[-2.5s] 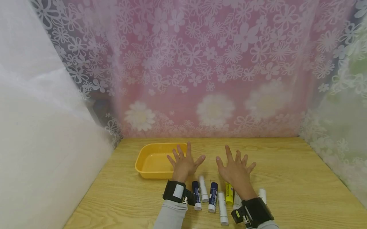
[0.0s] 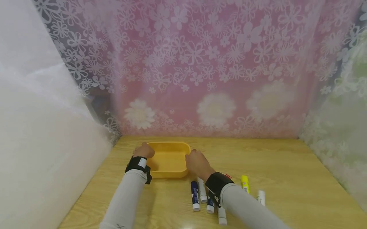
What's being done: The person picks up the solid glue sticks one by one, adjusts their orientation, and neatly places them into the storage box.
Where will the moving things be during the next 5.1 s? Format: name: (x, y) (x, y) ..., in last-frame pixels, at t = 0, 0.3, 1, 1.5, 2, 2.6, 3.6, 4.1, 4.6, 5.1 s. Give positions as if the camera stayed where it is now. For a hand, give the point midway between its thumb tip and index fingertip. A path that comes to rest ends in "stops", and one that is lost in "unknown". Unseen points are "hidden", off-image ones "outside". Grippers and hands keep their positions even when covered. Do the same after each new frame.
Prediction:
yellow plastic storage box: (163, 160) (162, 160) (163, 160) (163, 160) (173, 158) (191, 156) (208, 156) (209, 158) stops
left hand: (150, 146) (149, 150) (146, 155) (144, 155) (151, 153) (170, 151) (185, 151) stops
right hand: (192, 156) (193, 162) (193, 162) (193, 160) (203, 160) (220, 156) (239, 152) (241, 154) stops

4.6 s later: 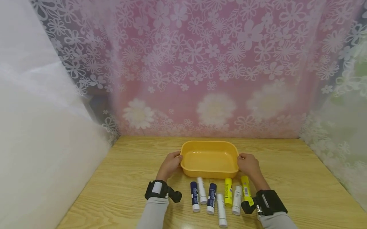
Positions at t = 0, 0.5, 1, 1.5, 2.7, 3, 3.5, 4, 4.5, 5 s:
right hand: (241, 156) (241, 156) (242, 156) (241, 156) (246, 146) (249, 142) (256, 158) (259, 179) (259, 192) (261, 196)

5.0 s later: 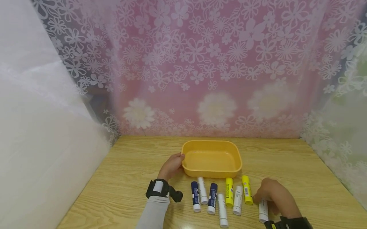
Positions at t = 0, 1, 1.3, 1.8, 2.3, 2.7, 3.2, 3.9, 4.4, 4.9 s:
white glue stick: (263, 207) (264, 195) (263, 194) (262, 194) (261, 193) (261, 193) (260, 179) (249, 145) (238, 139) (235, 145)
right hand: (262, 197) (262, 186) (261, 187) (260, 188) (260, 188) (260, 188) (259, 175) (248, 143) (240, 139) (236, 144)

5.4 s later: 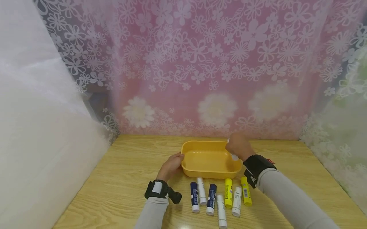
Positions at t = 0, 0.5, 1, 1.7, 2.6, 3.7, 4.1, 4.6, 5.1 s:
white glue stick: (232, 149) (229, 159) (228, 162) stops
right hand: (233, 148) (230, 155) (228, 159) (228, 159) (228, 160) (228, 156) (228, 157) (229, 157) (230, 149)

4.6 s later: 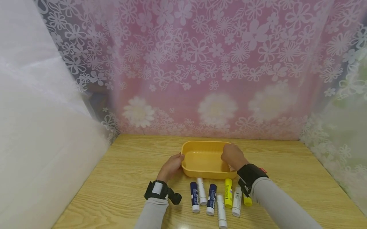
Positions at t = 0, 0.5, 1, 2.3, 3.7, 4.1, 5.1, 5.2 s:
yellow glue stick: (247, 199) (247, 199) (247, 199) (247, 199) (251, 191) stops
white glue stick: (237, 202) (237, 202) (237, 202) (237, 202) (244, 203) stops
right hand: (229, 157) (230, 149) (233, 144) (244, 167) (249, 183) (250, 185) stops

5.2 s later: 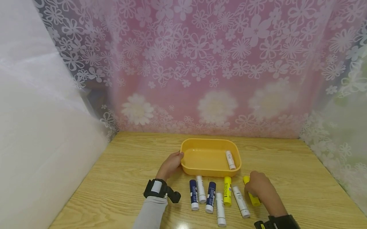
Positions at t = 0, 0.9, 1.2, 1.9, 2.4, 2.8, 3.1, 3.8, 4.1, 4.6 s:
yellow glue stick: (252, 191) (250, 188) (250, 186) (251, 181) (251, 178) (254, 171) (253, 169) (251, 163) (248, 157) (243, 152)
right hand: (251, 186) (251, 183) (251, 182) (252, 177) (252, 174) (254, 169) (253, 166) (250, 161) (247, 156) (241, 150)

